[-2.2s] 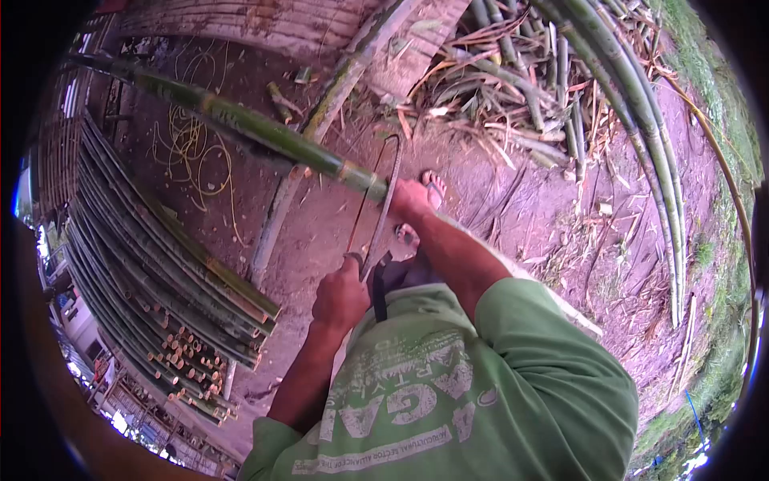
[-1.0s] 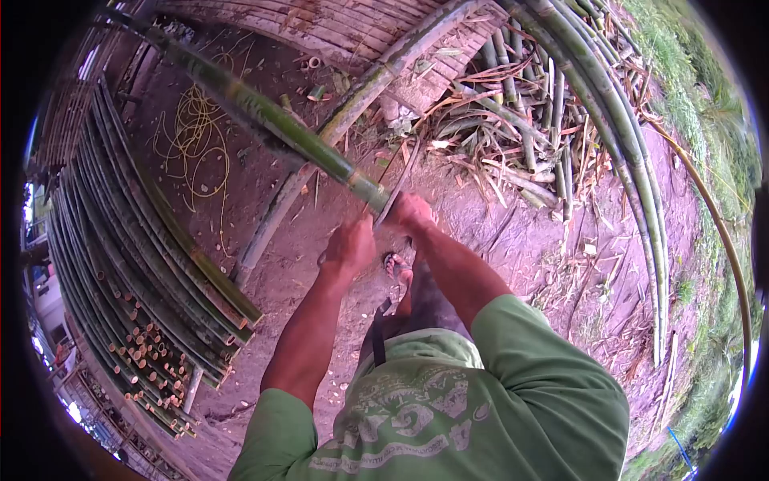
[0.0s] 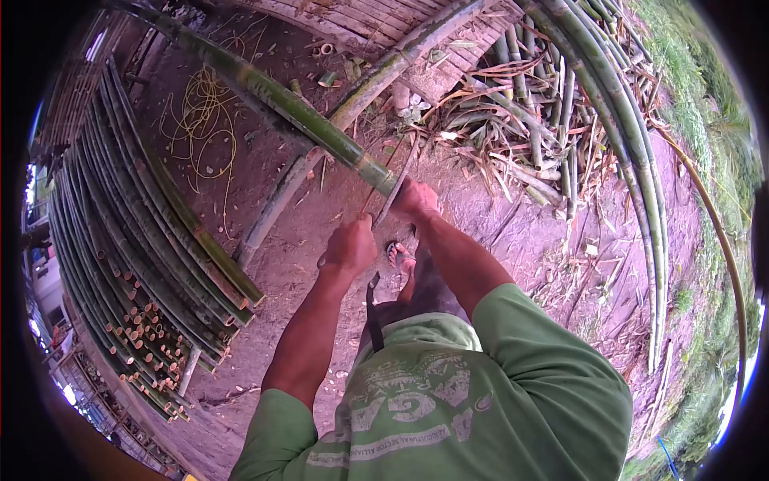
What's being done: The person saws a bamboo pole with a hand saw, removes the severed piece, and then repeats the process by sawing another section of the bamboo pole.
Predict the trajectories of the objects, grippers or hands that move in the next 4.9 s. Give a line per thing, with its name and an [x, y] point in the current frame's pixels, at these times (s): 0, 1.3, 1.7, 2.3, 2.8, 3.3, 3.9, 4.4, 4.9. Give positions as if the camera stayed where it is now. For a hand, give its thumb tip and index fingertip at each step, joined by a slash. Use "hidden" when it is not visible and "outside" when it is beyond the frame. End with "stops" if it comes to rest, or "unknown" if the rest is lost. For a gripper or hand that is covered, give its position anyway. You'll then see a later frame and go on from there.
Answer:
bow hand saw: [394, 180] [374, 230] [383, 217] [363, 157] [211, 122] [173, 200] [179, 222] [161, 226] [159, 234]
dark green bamboo pole section: [279, 99] [277, 107] [286, 80] [251, 59] [241, 50] [173, 112] [155, 103] [137, 132] [113, 185]
mottled green bamboo pole: hidden [407, 193] [424, 179] [463, 172] [405, 134] stops
left hand: [363, 235]/[363, 226] [341, 296]/[341, 284] [347, 286]/[342, 277] [332, 238]/[323, 229] [235, 209]/[231, 219] [193, 263]/[193, 272] [201, 282]/[201, 289] [194, 294]/[194, 306] [197, 313]/[199, 327]
right hand: [393, 198]/[400, 190] [396, 200]/[407, 188] [407, 187]/[417, 172] [392, 111]/[410, 95] [378, 159]/[389, 130] [293, 250]/[301, 238] [295, 240]/[314, 212] [317, 227]/[323, 194] [293, 231]/[294, 204]

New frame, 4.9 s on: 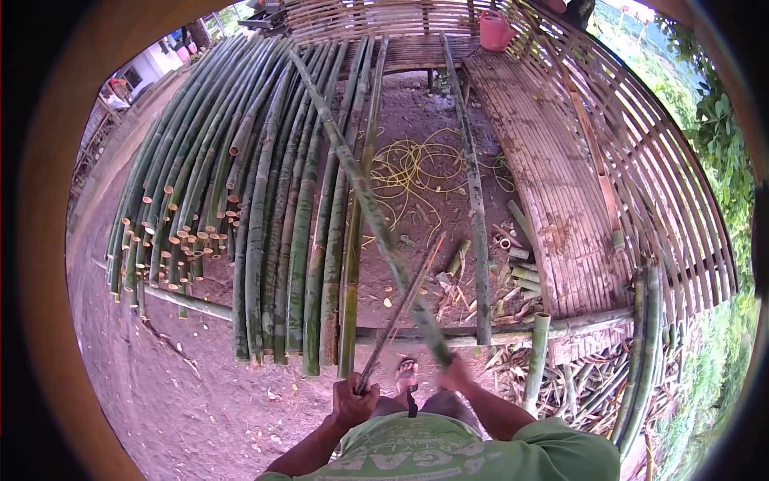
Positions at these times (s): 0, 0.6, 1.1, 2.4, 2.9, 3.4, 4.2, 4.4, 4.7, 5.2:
bow hand saw: [404, 307] [429, 302] [465, 337] [482, 334] [469, 300] [467, 304] [485, 315] [475, 330] [472, 326] [521, 337]
mottled green bamboo pole: [536, 367] [540, 360] [521, 378] [545, 221] [527, 148] [517, 179] [526, 191] [520, 205] [528, 249] [529, 236]
left hand: [377, 385]/[365, 393] [389, 381]/[379, 385] [439, 368]/[432, 368] [458, 357]/[453, 353] [435, 336]/[428, 333] [432, 333]/[428, 328] [454, 347]/[448, 343] [453, 332]/[452, 327] [428, 360]/[417, 358] [475, 353]/[471, 350]
right hand: [437, 375]/[448, 358] [509, 373]/[527, 358] [508, 430]/[521, 421] [542, 353]/[550, 343] [537, 175]/[560, 161] [526, 312]/[548, 298] [528, 302]/[536, 294] [521, 301]/[529, 290] [548, 343]/[553, 341] [538, 340]/[533, 353]

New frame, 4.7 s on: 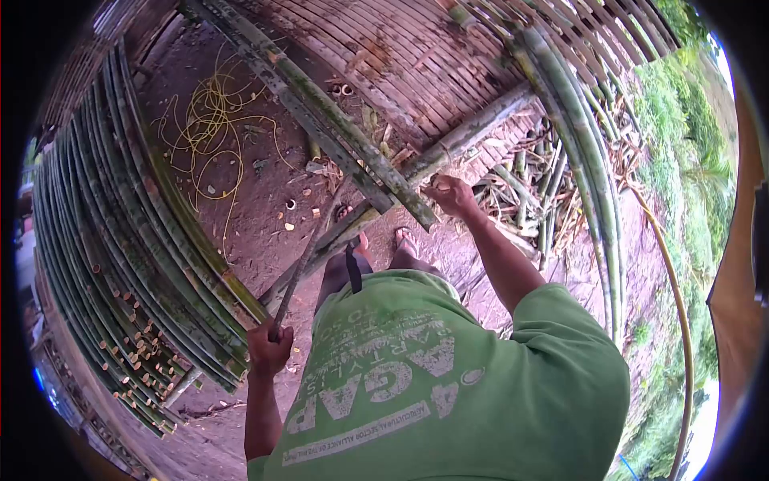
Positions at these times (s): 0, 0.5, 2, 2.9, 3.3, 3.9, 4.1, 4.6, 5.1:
bow hand saw: [308, 255] [381, 211] [470, 236] [473, 232] [461, 239] [460, 246] [436, 270] [444, 258] [450, 246]
mottled green bamboo pole: [327, 111] [318, 97] [408, 131] [416, 159] [419, 159] [415, 169] [417, 171] [416, 180] [398, 192]
left hand: [288, 326]/[279, 331] [339, 269]/[331, 271] [425, 290]/[424, 288] [429, 275]/[426, 276] [417, 286]/[414, 287] [418, 289]/[414, 287] [393, 319]/[391, 314] [403, 306]/[401, 301] [409, 294]/[410, 287]
right hand: [425, 192]/[435, 179] [409, 197]/[420, 207] [471, 237]/[472, 231] [460, 246]/[460, 241] [458, 245]/[460, 240] [451, 251]/[454, 246] [450, 252]/[453, 246] [446, 252]/[448, 247] [444, 254]/[447, 246]

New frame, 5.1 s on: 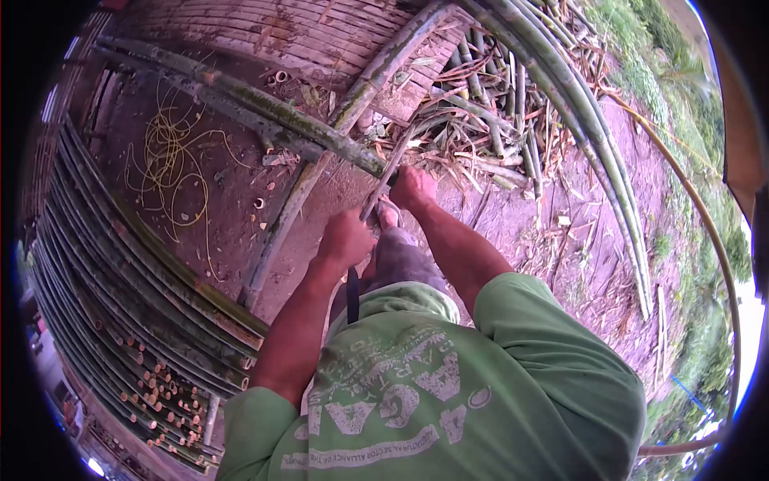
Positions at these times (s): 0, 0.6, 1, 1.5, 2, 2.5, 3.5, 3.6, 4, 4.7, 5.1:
bow hand saw: [389, 168] [363, 229] [359, 208] [300, 299] [305, 304] [324, 333] [316, 323] [315, 322] [314, 330] [317, 283] [307, 283]
mottled green bamboo pole: [258, 102] [233, 113] [222, 86] [222, 86] [159, 97] [143, 148] [104, 245] [104, 244] [106, 365] hidden hidden
short bamboo stub: hidden [392, 180] [423, 211] [626, 40] hidden hidden hidden hidden hidden hidden hidden
left hand: [357, 237]/[358, 230] [337, 290]/[337, 278] [352, 239]/[345, 237] [294, 322]/[292, 317] [315, 352]/[311, 350] [331, 369]/[330, 369] [329, 354]/[326, 352] [329, 354]/[327, 353] [331, 360]/[328, 358] [312, 310]/[306, 310] [317, 307]/[306, 303]
right hand: [398, 188]/[401, 180] [392, 186]/[399, 182] [424, 226]/[435, 216] [621, 75]/[626, 72] [344, 181]/[361, 162] [341, 245]/[350, 218] [365, 204]/[362, 179] [366, 206]/[363, 182] [242, 393]/[218, 375] [502, 196]/[511, 191] [575, 112]/[586, 95]

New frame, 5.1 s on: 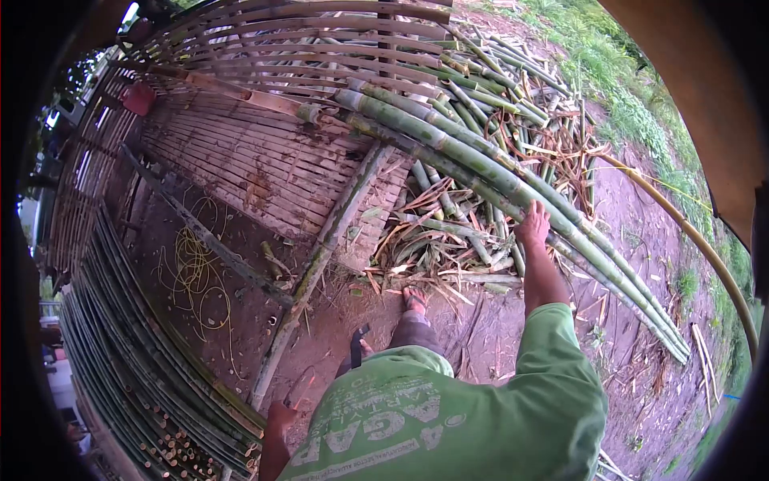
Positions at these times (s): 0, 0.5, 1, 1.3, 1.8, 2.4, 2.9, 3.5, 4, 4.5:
bow hand saw: [288, 397] [316, 385] [312, 386] [321, 413] [318, 414] [304, 402] [307, 391] [289, 400] [280, 394] [245, 399]
long thick green bamboo pole: [505, 180] [495, 178] [393, 274] [296, 257] [237, 248] [281, 247] [243, 227] [258, 220] [248, 234] [242, 243]
left hand: [295, 415]/[289, 410] [310, 417]/[305, 417] [318, 415]/[316, 416] [335, 436]/[334, 438] [338, 442]/[334, 443] [307, 435]/[302, 433] [315, 426]/[311, 425] [300, 443]/[296, 443] [298, 440]/[294, 440] [272, 447]/[267, 450]
right hand: [521, 226]/[531, 202] [513, 196]/[516, 181] [474, 317]/[472, 295] [338, 294]/[334, 269] [221, 213]/[217, 176] [467, 339]/[471, 321] [385, 305]/[396, 282] [432, 334]/[437, 316] [393, 340]/[397, 310] [370, 337]/[372, 305]

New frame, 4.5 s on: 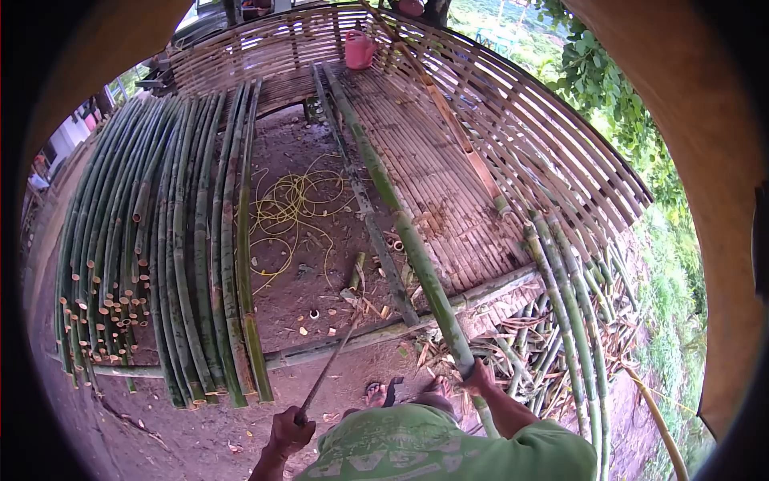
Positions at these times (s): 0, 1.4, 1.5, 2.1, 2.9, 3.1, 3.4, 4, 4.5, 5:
bow hand saw: [329, 363] [429, 314] [420, 319] [411, 322] [432, 381] [455, 372] [428, 388] [454, 379] [462, 375] [462, 378]
long thick green bamboo pole: [415, 247] [409, 272] [410, 272] [410, 275] [420, 309] [423, 311] stops
left hand: [313, 423]/[301, 422] [383, 340]/[376, 339] [369, 348]/[362, 347] [360, 346]/[355, 344] [385, 405]/[380, 405] [416, 392]/[412, 392] [394, 413]/[390, 411] [422, 403]/[421, 398] [431, 399]/[431, 395] [430, 404]/[430, 395]
right hand: [458, 387]/[474, 365] [438, 369]/[451, 355] [437, 368]/[452, 355] [439, 371]/[449, 357] [439, 393]/[447, 385] stops

